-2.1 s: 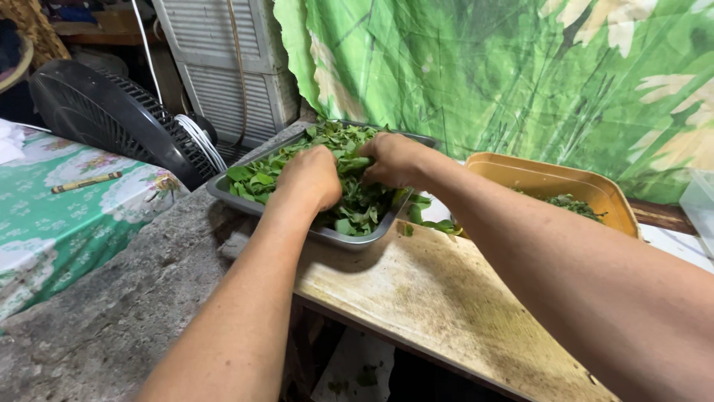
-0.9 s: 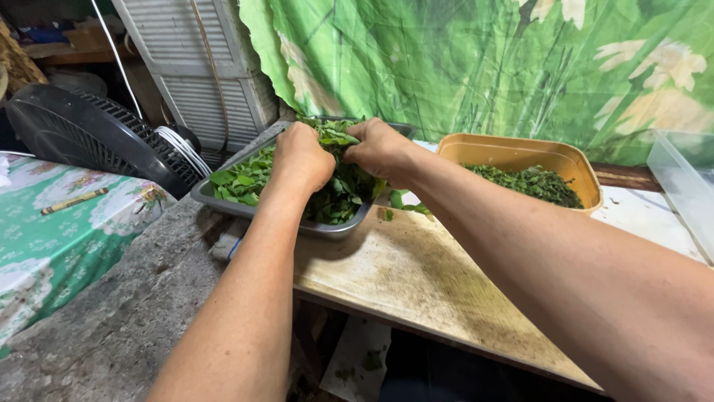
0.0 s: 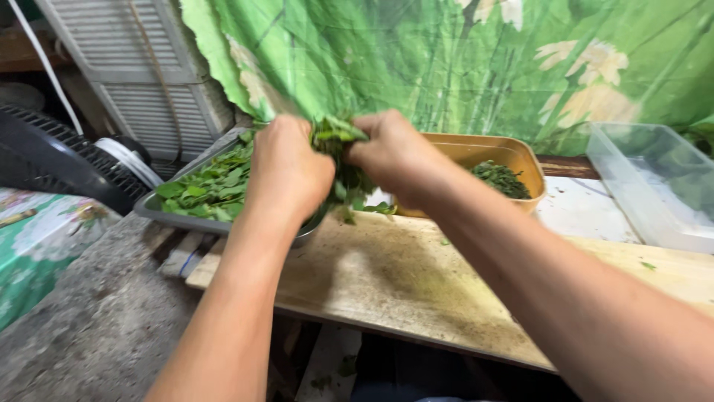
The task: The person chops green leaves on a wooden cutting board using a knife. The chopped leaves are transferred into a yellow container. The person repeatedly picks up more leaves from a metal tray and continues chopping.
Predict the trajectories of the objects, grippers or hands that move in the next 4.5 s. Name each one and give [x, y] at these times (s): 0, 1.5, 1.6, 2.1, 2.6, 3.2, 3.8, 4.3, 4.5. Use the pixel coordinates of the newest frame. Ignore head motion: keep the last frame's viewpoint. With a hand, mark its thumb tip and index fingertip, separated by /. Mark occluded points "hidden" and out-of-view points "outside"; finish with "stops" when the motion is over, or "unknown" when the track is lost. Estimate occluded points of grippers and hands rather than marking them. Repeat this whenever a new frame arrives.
kitchen knife with dark handle: hidden hidden hidden hidden [496, 253] [547, 276] [590, 267] [602, 282] [601, 288]
large handful of green leaves: [338, 151] [378, 212] [379, 215] [387, 214] [414, 233] [352, 218] [376, 233] stops
small bunch of green leaves: hidden hidden hidden hidden hidden hidden [510, 250] [511, 269] [513, 275]
left hand: [319, 153]/[317, 148] [374, 258]/[370, 217] [367, 258]/[371, 216] [370, 257]/[389, 217] [405, 245]/[408, 231] [428, 250]/[432, 240] [510, 259]/[499, 255] [490, 244]/[500, 250] [485, 251]/[495, 259]
right hand: [340, 152]/[328, 152] [403, 241]/[384, 212] [403, 240]/[392, 230] [415, 250]/[400, 237] [497, 241]/[483, 226] [565, 294]/[568, 289] [615, 283]/[609, 265] [632, 301]/[629, 283] [588, 279]/[581, 261]

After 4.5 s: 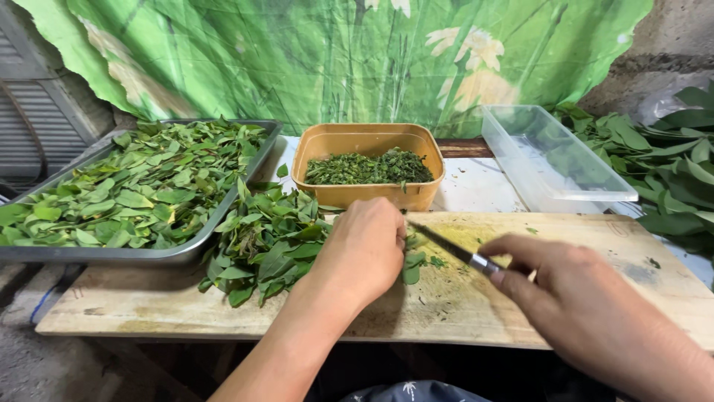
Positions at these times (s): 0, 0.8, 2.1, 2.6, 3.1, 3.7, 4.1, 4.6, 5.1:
kitchen knife with dark handle: [482, 265] [472, 280] [499, 266] [484, 275] [484, 275] [487, 276] [500, 265] [502, 241] [440, 212]
small bunch of green leaves: [413, 262] [406, 247] [421, 245] [416, 247] [416, 247] [435, 253] [438, 243] [427, 238] [426, 238]
left hand: [386, 243]/[396, 249] [343, 207]/[344, 209] [391, 257]/[398, 263] [383, 233]/[387, 239] [367, 218]/[368, 214] [413, 245]/[412, 247] [440, 259]/[413, 257] [411, 241]/[412, 243] [408, 254]/[407, 255]
right hand: [470, 259]/[465, 242] [489, 291]/[485, 282] [526, 278]/[514, 264] [499, 286]/[497, 270] [496, 287]/[496, 269] [506, 285]/[497, 273] [514, 272]/[504, 263] [509, 267]/[520, 266] [438, 245]/[453, 245]

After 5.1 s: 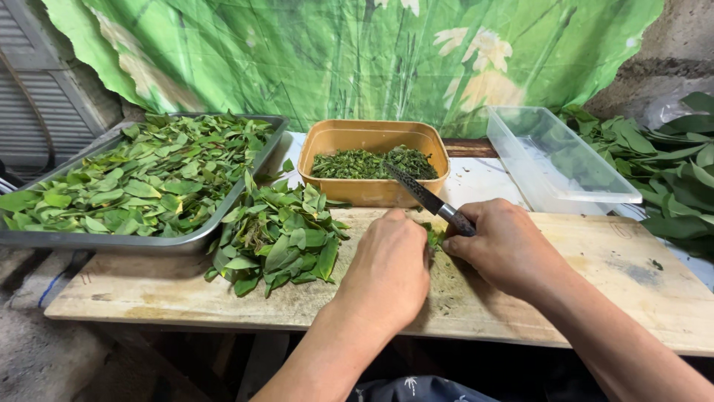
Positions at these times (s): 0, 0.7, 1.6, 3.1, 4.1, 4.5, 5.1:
kitchen knife with dark handle: [447, 212] [423, 212] [429, 207] [490, 264] [479, 262] [446, 243] [465, 254]
small bunch of green leaves: [433, 237] [430, 252] [425, 242] [436, 240] [434, 232] stops
left hand: [415, 252]/[414, 252] [419, 250]/[420, 248] [411, 244]/[411, 242] [419, 231]/[424, 239] [417, 228]/[420, 238] [417, 232]/[415, 241] [414, 217]/[412, 230]
right hand: [445, 244]/[459, 245] [429, 247]/[430, 249] [425, 242]/[438, 243] [519, 286]/[497, 261] [506, 285]/[484, 255] [471, 278]/[464, 252] [489, 276]/[472, 249]

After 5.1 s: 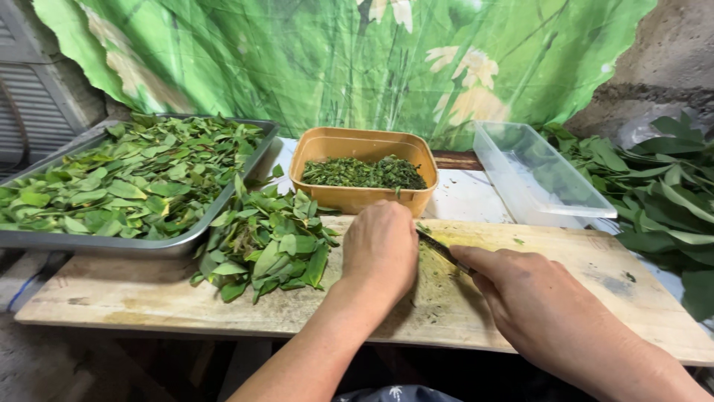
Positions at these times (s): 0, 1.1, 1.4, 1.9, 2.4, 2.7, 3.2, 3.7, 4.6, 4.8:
kitchen knife with dark handle: [452, 258] [430, 242] [457, 246] [429, 242] [451, 253] [428, 244] [450, 252] [426, 243] [424, 242] [438, 248]
right hand: [475, 279]/[459, 253] [456, 279]/[449, 252] [479, 264]/[462, 241] [463, 282]/[451, 255] [475, 275]/[456, 251] [456, 286]/[447, 257] [468, 269]/[452, 245] [451, 273]/[440, 245] [460, 278]/[443, 250] [461, 268]/[443, 243]

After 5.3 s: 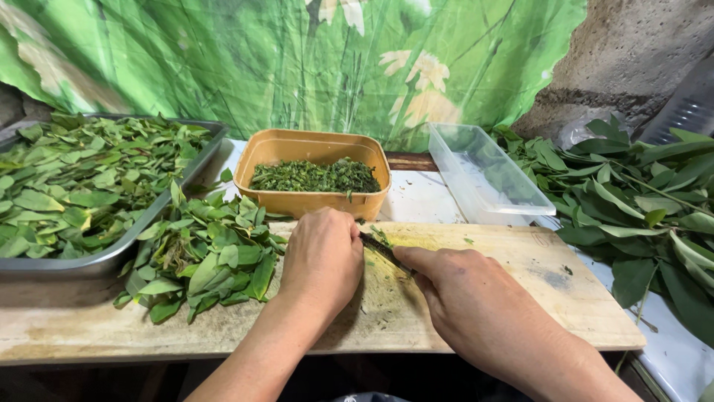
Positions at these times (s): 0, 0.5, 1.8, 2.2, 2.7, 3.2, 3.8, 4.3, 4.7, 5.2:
kitchen knife with dark handle: [393, 257] [387, 251] [391, 257] [371, 248] [381, 256] [373, 252] [381, 260] [397, 262] [378, 265] [397, 257]
right hand: [409, 278]/[394, 258] [411, 274]/[400, 251] [412, 276]/[395, 251] [402, 283]/[386, 254] [403, 275]/[388, 254] [396, 273]/[381, 248] [411, 285]/[393, 262] [418, 274]/[401, 252] [406, 288]/[387, 263] [417, 276]/[404, 250]

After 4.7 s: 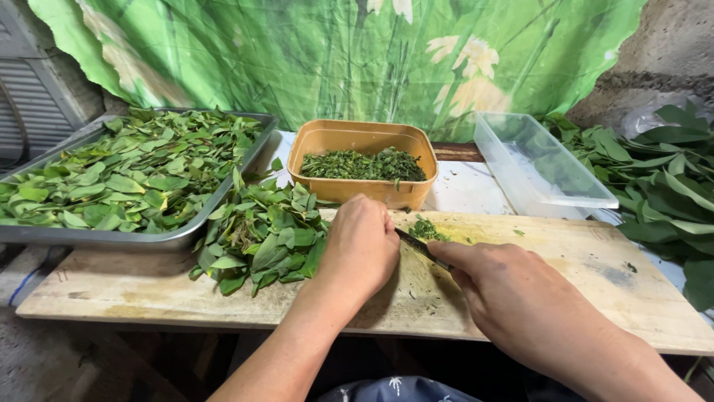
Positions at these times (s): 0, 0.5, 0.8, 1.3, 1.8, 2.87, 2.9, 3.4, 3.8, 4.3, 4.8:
kitchen knife with dark handle: [424, 250] [443, 243] [450, 236] [378, 239] [354, 226] [452, 236] [450, 239] [457, 236] [462, 244] [486, 257] hidden
small bunch of green leaves: hidden hidden hidden hidden [298, 213] [373, 227] [375, 235] [370, 243] [374, 243] [368, 238] [369, 236]
left hand: [385, 232]/[384, 238] [390, 232]/[393, 222] [388, 233]/[402, 223] [292, 201]/[307, 184] [292, 232]/[287, 211] [371, 207]/[369, 211] [377, 214]/[375, 216] [336, 213]/[359, 206] [345, 237]/[357, 222] [339, 225]/[348, 226] [355, 252]/[339, 235]
right hand: [452, 274]/[432, 249] [463, 263]/[449, 237] [462, 247]/[455, 228] [382, 245]/[377, 217] [358, 231]/[352, 207] [463, 246]/[455, 233] [463, 247]/[455, 235] [474, 251]/[471, 234] [472, 258]/[471, 234] [353, 259]/[400, 255] [391, 220]/[390, 217]

